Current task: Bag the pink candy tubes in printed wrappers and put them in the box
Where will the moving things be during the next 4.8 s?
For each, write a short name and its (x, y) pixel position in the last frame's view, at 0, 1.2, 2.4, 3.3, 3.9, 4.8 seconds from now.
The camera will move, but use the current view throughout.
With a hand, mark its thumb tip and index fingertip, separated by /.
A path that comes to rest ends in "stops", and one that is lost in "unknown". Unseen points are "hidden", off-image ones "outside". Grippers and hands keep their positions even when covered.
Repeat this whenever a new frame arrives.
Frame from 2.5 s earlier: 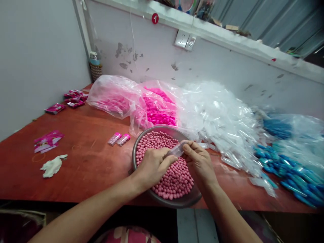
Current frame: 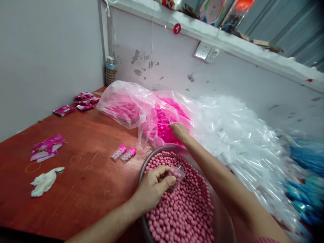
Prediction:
clear candy tube: (176, 177) (170, 176) (171, 182) (134, 156) (130, 163) (130, 163)
clear candy tube: hidden hidden (178, 170) (178, 170) (180, 173) (179, 181)
pink tube cap: hidden (178, 178) (179, 187) (148, 174) (134, 168) (134, 168)
left hand: (176, 177)/(179, 177) (175, 188)/(182, 184) (174, 192)/(182, 185) (156, 163)/(156, 151) (176, 201)/(182, 190) (177, 190)/(186, 184)
right hand: (171, 128)/(169, 129) (186, 193)/(179, 183) (182, 189)/(177, 187) (199, 179)/(196, 178) (186, 176)/(180, 169) (186, 188)/(187, 177)

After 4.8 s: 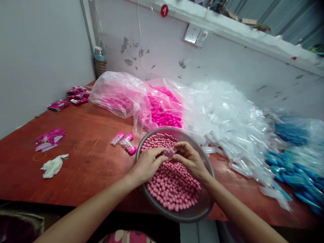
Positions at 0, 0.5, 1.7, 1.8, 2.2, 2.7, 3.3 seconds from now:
clear candy tube: (170, 153) (168, 155) (162, 147) (164, 149) (163, 156) stops
pink tube cap: hidden hidden (168, 138) (169, 143) (169, 155) (166, 154) (170, 155)
left hand: (167, 157)/(174, 152) (167, 156)/(173, 152) (160, 147)/(165, 143) (163, 149)/(168, 148) (166, 158)/(172, 151) (163, 157)/(170, 152) (164, 157)/(170, 151)
right hand: (174, 155)/(176, 148) (175, 157)/(169, 147) (171, 141)/(168, 134) (172, 144)/(169, 138) (172, 157)/(168, 152) (169, 158)/(164, 152) (181, 147)/(165, 147)

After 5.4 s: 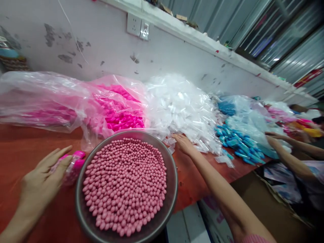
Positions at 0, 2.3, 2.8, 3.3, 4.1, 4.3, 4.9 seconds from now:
bunch of empty clear tubes: hidden hidden (174, 126) (133, 170) (117, 206) (116, 213) (124, 194)
right hand: (178, 142)/(172, 137) (171, 116)/(176, 111) (179, 115)/(173, 113) (149, 162)/(148, 152) (128, 223)/(127, 189) (128, 230)/(129, 208) (146, 197)/(145, 178)

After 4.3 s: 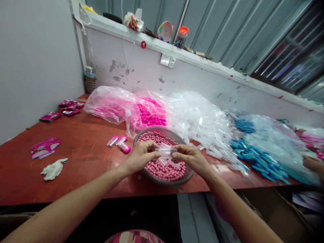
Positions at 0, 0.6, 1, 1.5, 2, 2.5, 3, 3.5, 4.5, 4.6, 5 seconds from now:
clear candy tube: hidden hidden hidden hidden hidden hidden hidden (168, 137) (157, 136) (158, 137) (155, 135)
bunch of empty clear tubes: (166, 152) (165, 153) (175, 156) (169, 147) (168, 151) (164, 149) (166, 150) (165, 149) (162, 156) stops
left hand: (159, 153)/(158, 150) (153, 150)/(158, 145) (168, 156)/(170, 154) (171, 149)/(169, 152) (164, 155)/(171, 148) (158, 145)/(161, 142) (166, 148)/(164, 154) (163, 155)/(167, 143) (156, 138)/(160, 136) (157, 138)/(161, 137) (154, 135)/(157, 134)
right hand: (175, 154)/(172, 151) (179, 151)/(177, 145) (180, 155)/(179, 155) (177, 150)/(174, 141) (184, 152)/(176, 150) (170, 141)/(169, 142) (169, 151)/(171, 155) (172, 138)/(168, 138) (161, 138)/(158, 132) (161, 139)/(157, 134) (166, 130)/(164, 131)

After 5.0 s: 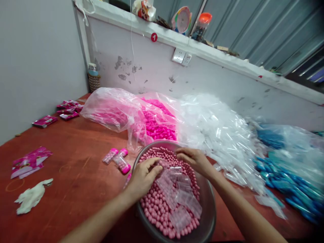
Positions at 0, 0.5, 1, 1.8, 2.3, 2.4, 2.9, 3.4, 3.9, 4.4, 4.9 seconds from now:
clear candy tube: (122, 163) (122, 163) (122, 163) (122, 163) (122, 163) (122, 163) (122, 163) (122, 163) (115, 158) (108, 152) (100, 145)
clear candy tube: (127, 182) (127, 182) (127, 182) (127, 182) (127, 182) (127, 182) (127, 182) (127, 182) (115, 173) (102, 163) (89, 153)
clear candy tube: (163, 165) (157, 161) (156, 160) (161, 165) (161, 171) (161, 173) (164, 180) (158, 169) (143, 155) hidden hidden
pink-capped candy tube: (110, 156) (110, 156) (110, 156) (110, 156) (110, 156) (110, 156) (110, 156) (110, 156) (110, 156) (110, 156) (86, 145)
pink-capped candy tube: (120, 155) (120, 155) (120, 155) (120, 155) (120, 155) (120, 155) (120, 155) (120, 155) (120, 155) (120, 156) (98, 140)
pink tube cap: (126, 169) (126, 169) (126, 169) (126, 169) (126, 169) (126, 169) (126, 169) (126, 169) (120, 161) (113, 152) (107, 144)
pink tube cap: hidden hidden hidden (164, 160) (166, 166) (166, 168) (171, 179) (162, 160) (147, 145) hidden hidden
bunch of empty clear tubes: (170, 186) (170, 186) (170, 186) (170, 186) (170, 186) (170, 186) (170, 186) (170, 186) (170, 186) (169, 186) (178, 190)
left hand: (161, 167)/(165, 163) (159, 164)/(163, 163) (159, 164)/(163, 163) (160, 166)/(165, 163) (162, 172)/(167, 168) (161, 174)/(168, 170) (167, 180)/(170, 184) (159, 166)/(163, 160) (143, 153)/(145, 147) (134, 179)/(139, 165) (119, 158)/(121, 149)
right hand: (178, 154)/(175, 154) (164, 128)/(162, 129) (158, 130)/(159, 129) (170, 162)/(165, 158) (171, 173)/(165, 165) (172, 176)/(166, 171) (174, 179)/(159, 165) (159, 177)/(164, 155) (158, 172)/(165, 146) (173, 177)/(170, 172) (162, 191)/(163, 181)

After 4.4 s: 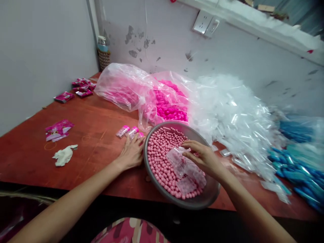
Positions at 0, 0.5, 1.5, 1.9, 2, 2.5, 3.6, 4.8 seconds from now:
clear candy tube: (121, 127) (114, 120) stops
clear candy tube: (116, 136) (105, 126) stops
clear candy tube: hidden (172, 157) (172, 152) (174, 148) (174, 148) (176, 143) (173, 142) (173, 148)
pink-capped candy tube: (123, 131) (102, 119) (100, 117) stops
pink-capped candy tube: (132, 132) (112, 116) stops
pink tube cap: (126, 128) (120, 120) stops
bunch of empty clear tubes: (178, 161) (185, 166) stops
left hand: (145, 152)/(150, 141) (132, 133)/(133, 125) (176, 149)/(169, 144) (165, 137)/(167, 133) (163, 136)/(165, 131) (176, 146)/(179, 146) (173, 143)/(177, 140) (176, 150)/(181, 147)
right hand: (184, 152)/(181, 148) (171, 163)/(172, 155) (178, 156)/(170, 145) (167, 142)/(164, 144) (164, 144)/(161, 145) (179, 148)/(178, 140) (175, 110)/(174, 112) (181, 153)/(180, 153)

